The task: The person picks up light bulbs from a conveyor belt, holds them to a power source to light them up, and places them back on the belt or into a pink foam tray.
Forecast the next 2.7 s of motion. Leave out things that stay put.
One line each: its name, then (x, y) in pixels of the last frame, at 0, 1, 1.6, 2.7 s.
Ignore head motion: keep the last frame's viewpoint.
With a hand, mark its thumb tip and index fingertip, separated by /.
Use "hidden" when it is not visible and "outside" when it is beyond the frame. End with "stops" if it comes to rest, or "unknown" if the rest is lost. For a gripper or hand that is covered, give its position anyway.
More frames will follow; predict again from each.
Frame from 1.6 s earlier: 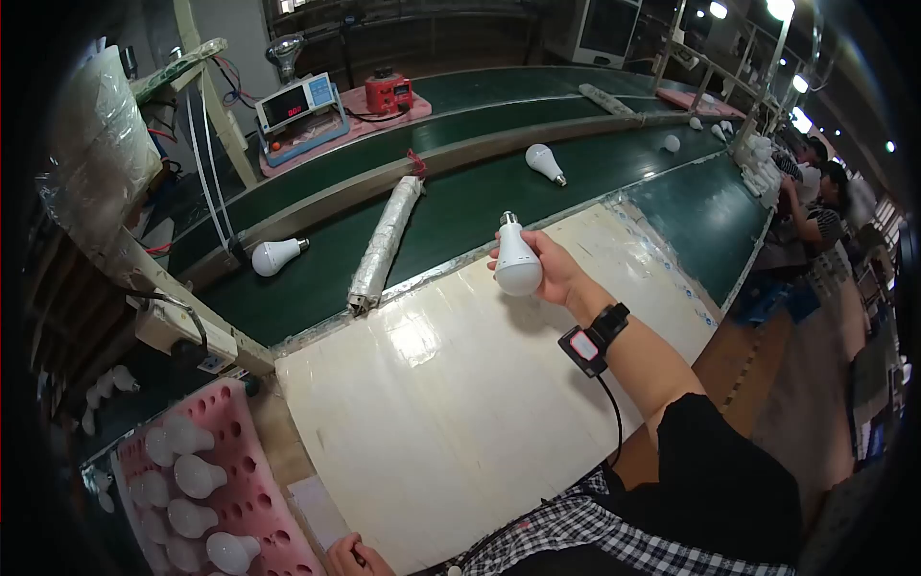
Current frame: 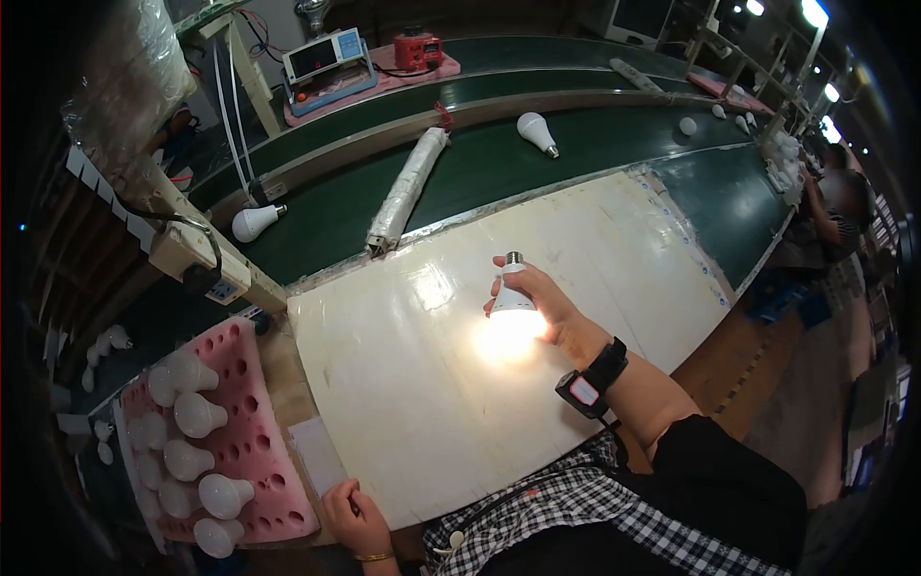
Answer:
white light bulb: (512, 311) (334, 177) stops
white light bulb: (537, 134) (510, 136) (520, 263) (524, 304)
right hand: (508, 280)/(497, 263) (515, 155)/(528, 137) (545, 216)/(520, 226) (529, 280)/(514, 262)

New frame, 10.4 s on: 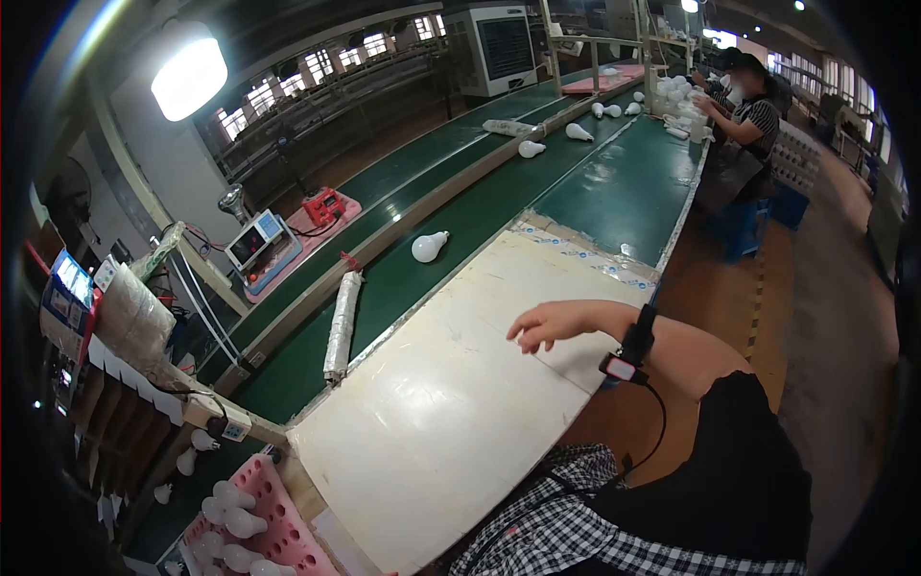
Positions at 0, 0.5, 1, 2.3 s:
white light bulb: (427, 246) (418, 259) (406, 273) (431, 400)

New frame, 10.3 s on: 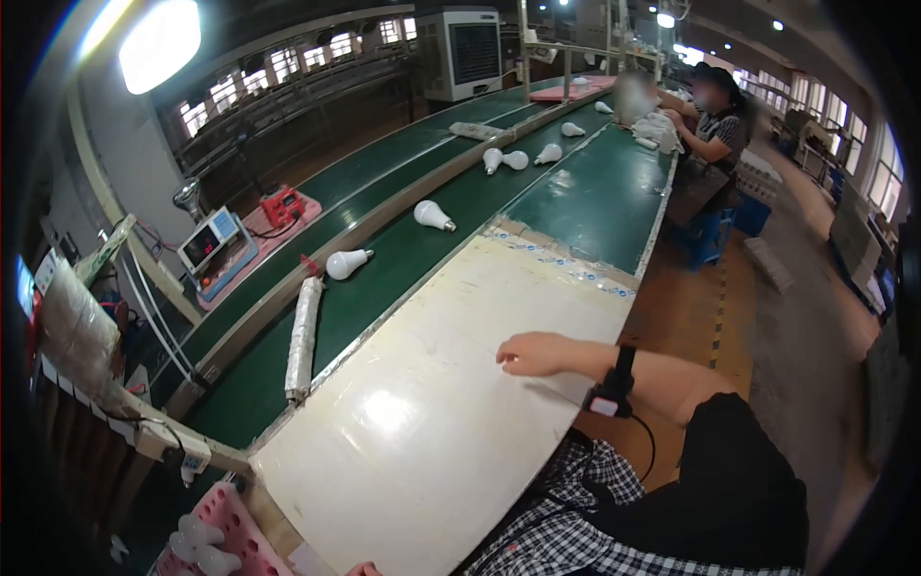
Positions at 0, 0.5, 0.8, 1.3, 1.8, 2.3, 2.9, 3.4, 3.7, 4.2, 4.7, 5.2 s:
white light bulb: (345, 264) (345, 264) (345, 298) (349, 371) (345, 366) (344, 369) (226, 425) stops
white light bulb: (432, 216) (432, 216) (432, 216) (432, 216) (432, 216) (432, 216) (432, 216) (386, 281) (347, 341) (342, 337) (329, 364) (338, 500)

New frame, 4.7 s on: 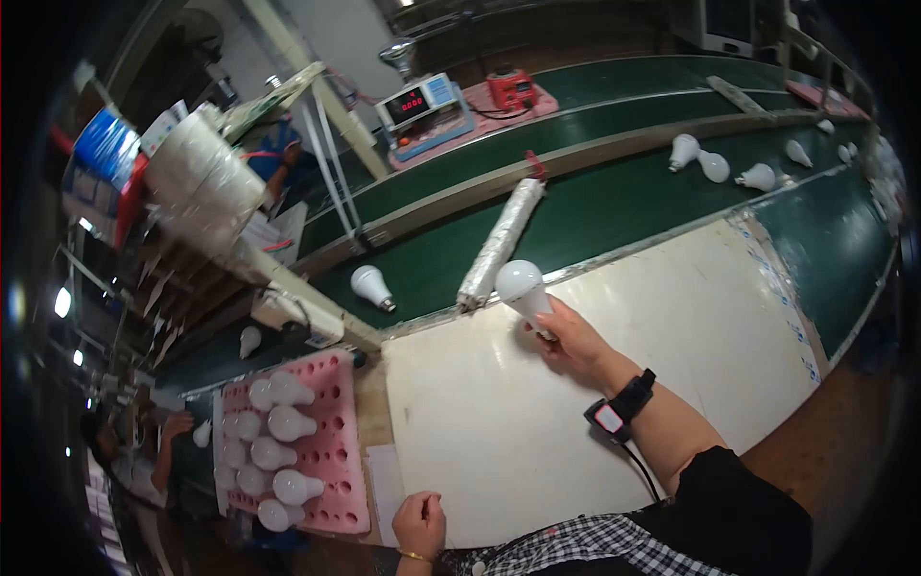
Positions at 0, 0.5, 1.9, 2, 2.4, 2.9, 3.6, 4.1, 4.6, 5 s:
white light bulb: (524, 292) (423, 456) hidden hidden hidden hidden hidden hidden hidden hidden
white light bulb: (684, 150) (684, 150) (684, 150) (684, 150) (641, 178) (592, 211) (548, 289) (539, 295) stops
left hand: (433, 498)/(435, 497) (443, 455)/(418, 416) (321, 488)/(318, 469) (353, 503)/(348, 482) unknown
right hand: (538, 316)/(527, 309) (487, 452)/(455, 417) (557, 286)/(551, 280) (571, 267)/(566, 262) unknown

